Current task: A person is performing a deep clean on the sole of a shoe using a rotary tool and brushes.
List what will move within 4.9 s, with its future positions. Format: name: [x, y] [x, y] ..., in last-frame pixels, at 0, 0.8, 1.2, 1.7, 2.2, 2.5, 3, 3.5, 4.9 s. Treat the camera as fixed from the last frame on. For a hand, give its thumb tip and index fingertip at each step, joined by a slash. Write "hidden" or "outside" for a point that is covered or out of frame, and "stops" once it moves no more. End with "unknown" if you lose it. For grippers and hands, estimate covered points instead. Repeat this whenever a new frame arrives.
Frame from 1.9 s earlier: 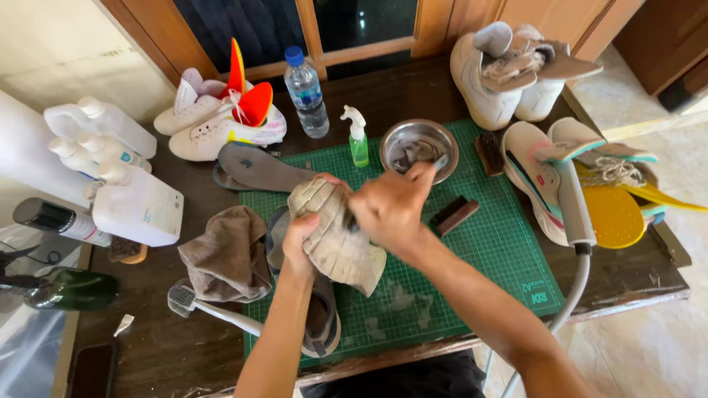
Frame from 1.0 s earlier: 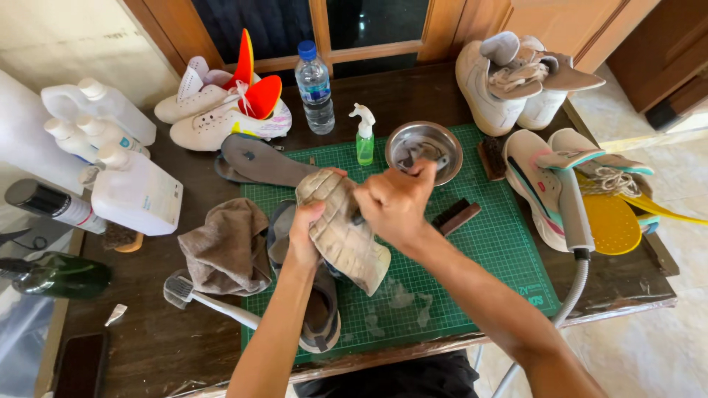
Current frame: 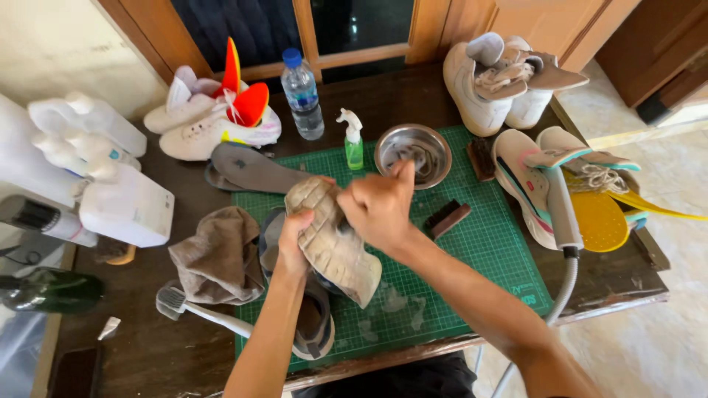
small dark detail brush: [382, 198] [389, 185] [387, 176] [383, 185] [401, 164] [391, 172] [389, 157] [385, 158] [385, 171]
left hand: [312, 216]/[336, 180] [317, 216]/[338, 178] [321, 214]/[337, 178] [317, 211]/[331, 175] [335, 206]/[335, 170] [351, 197]/[328, 162] [344, 195]/[331, 167] [337, 198]/[322, 173] [312, 221]/[334, 182]
right hand: [344, 187]/[364, 210] [356, 179]/[369, 198] [353, 171]/[367, 188] [349, 172]/[368, 199] [367, 158]/[380, 181] [354, 168]/[371, 189] [356, 154]/[371, 179] [351, 158]/[370, 177] [356, 164]/[375, 188]

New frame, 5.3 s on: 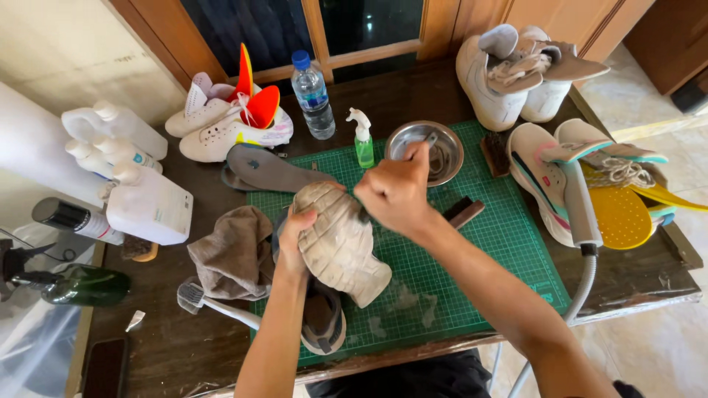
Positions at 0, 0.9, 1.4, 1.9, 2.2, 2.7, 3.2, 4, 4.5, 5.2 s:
grey sneaker with cream sole: [340, 243] [337, 232] [336, 234] [334, 229] [342, 227] [342, 221] [337, 226] [345, 220] [347, 224] [349, 226]
small dark detail brush: [398, 177] [385, 201] [385, 199] [394, 208] [396, 196] [395, 191] [400, 182] [400, 165] [403, 163] [405, 155]
left hand: [316, 216]/[344, 181] [322, 206]/[338, 176] [329, 201]/[344, 178] [323, 209]/[327, 166] [340, 209]/[342, 172] [330, 198]/[337, 166] [324, 217]/[327, 170] [323, 196]/[340, 159] [326, 201]/[340, 162] [329, 204]/[347, 166]
right hand: [370, 168]/[385, 191] [343, 203]/[359, 234] [343, 201]/[360, 227] [360, 199]/[376, 237] [355, 188]/[370, 219] [370, 186]/[376, 214] [373, 170]/[381, 198] [375, 156]/[387, 187] [374, 154]/[388, 182] [379, 145]/[393, 171]

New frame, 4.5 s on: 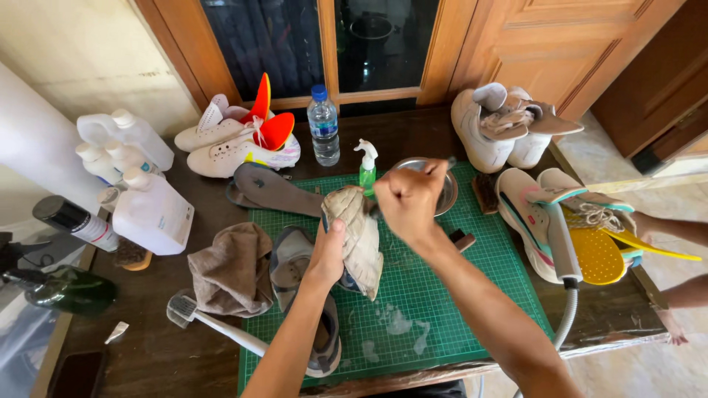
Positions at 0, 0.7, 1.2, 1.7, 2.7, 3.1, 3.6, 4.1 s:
small dark detail brush: [413, 187] [414, 181] [402, 199] [414, 191] [413, 193] [400, 207] stops
left hand: [339, 216]/[351, 183] [342, 219]/[359, 187] [343, 210]/[349, 182] [342, 208]/[352, 182] [348, 212]/[354, 185] [345, 214]/[351, 188] [335, 200]/[340, 189] [323, 208]/[344, 190]
right hand: [386, 177]/[398, 203] [390, 170]/[402, 194] [367, 191]/[381, 218] [382, 182]/[392, 205] [383, 186]/[392, 210] [364, 198]/[378, 222] [356, 197]/[372, 227] [369, 199]/[381, 224]

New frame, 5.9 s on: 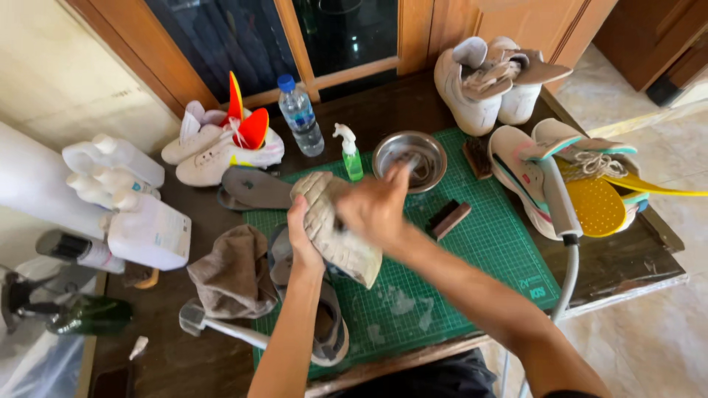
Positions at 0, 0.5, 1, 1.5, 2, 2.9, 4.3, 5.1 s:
grey sneaker with cream sole: [334, 231] [335, 235] [339, 242] [331, 235] [332, 232] [322, 237] [350, 217] [350, 222]
small dark detail brush: [378, 192] [382, 199] [394, 199] [413, 174] [403, 211] [408, 225] [399, 198] [400, 199]
left hand: [297, 196]/[323, 179] [293, 190]/[318, 176] [295, 210]/[322, 186] [285, 207]/[317, 178] [336, 234]/[328, 209] [339, 257]/[314, 212] [349, 202]/[356, 171] [344, 198]/[356, 170]
right hand: [342, 190]/[358, 212] [355, 179]/[371, 203] [364, 190]/[376, 212] [386, 166]/[395, 193] [378, 206]/[382, 232] [389, 214]/[397, 240] [369, 186]/[382, 211] [367, 192]/[383, 224]

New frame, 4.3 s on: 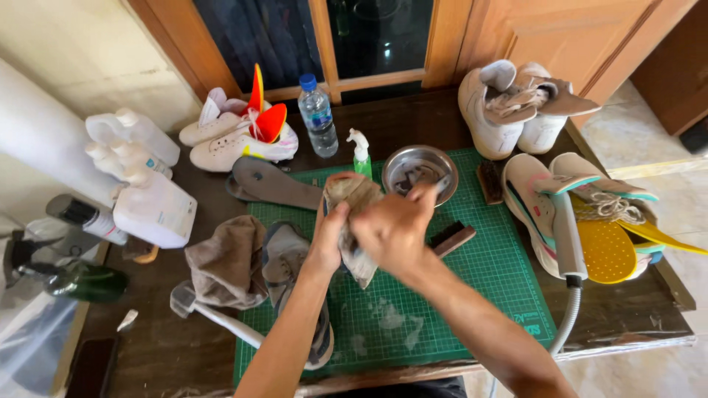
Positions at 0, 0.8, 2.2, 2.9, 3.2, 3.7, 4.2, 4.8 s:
grey sneaker with cream sole: [351, 227] [349, 231] [332, 231] [334, 237] [333, 238] [321, 242] [329, 244] [327, 250]
small dark detail brush: [402, 214] [402, 215] [383, 220] [388, 210] [386, 222] [460, 177] [452, 171] [443, 211]
left hand: [351, 211]/[364, 180] [345, 207]/[363, 180] [313, 198]/[332, 174] [321, 208]/[334, 183] [328, 217]/[336, 187] [337, 273]/[313, 188] [346, 281]/[312, 209] [344, 283]/[299, 222]
right hand: [374, 198]/[383, 225] [370, 204]/[382, 238] [360, 201]/[369, 231] [371, 199]/[378, 228] [365, 209]/[369, 234] [435, 157]/[442, 177] [441, 169]/[437, 172] [422, 195]/[425, 193]

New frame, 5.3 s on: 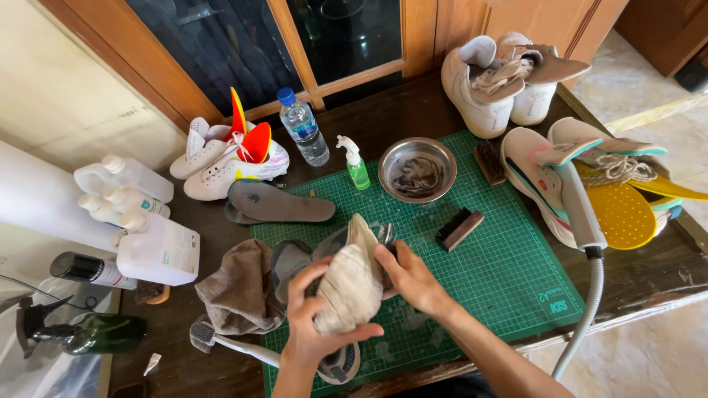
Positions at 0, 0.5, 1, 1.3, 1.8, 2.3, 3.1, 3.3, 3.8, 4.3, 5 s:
grey sneaker with cream sole: [350, 279] [353, 253] [326, 277] [347, 278] [349, 279] [345, 277] [341, 236] [371, 226] [349, 260] [350, 266] [339, 261]
small dark detail brush: [388, 245] [394, 239] [366, 283] [414, 234] [435, 238] [429, 233] [448, 228] [434, 226] [406, 219] [400, 201] [372, 209]
left hand: [377, 330]/[329, 298] [390, 378]/[381, 340] [307, 310]/[308, 244] [346, 314]/[342, 252] [356, 279]/[356, 256] [356, 279]/[346, 265] [355, 255]/[301, 227] [398, 271]/[334, 227] [313, 225]/[347, 200] [314, 230]/[337, 212] [302, 222]/[328, 204]
right hand: [375, 249]/[385, 264] [367, 281]/[393, 257] [361, 296]/[355, 276] [405, 245]/[401, 238] [394, 237]/[411, 246] [400, 237]/[405, 244] [438, 206]/[435, 210] [415, 194]/[399, 201] [367, 211]/[386, 216] [359, 215]/[369, 234] [345, 208]/[359, 229]

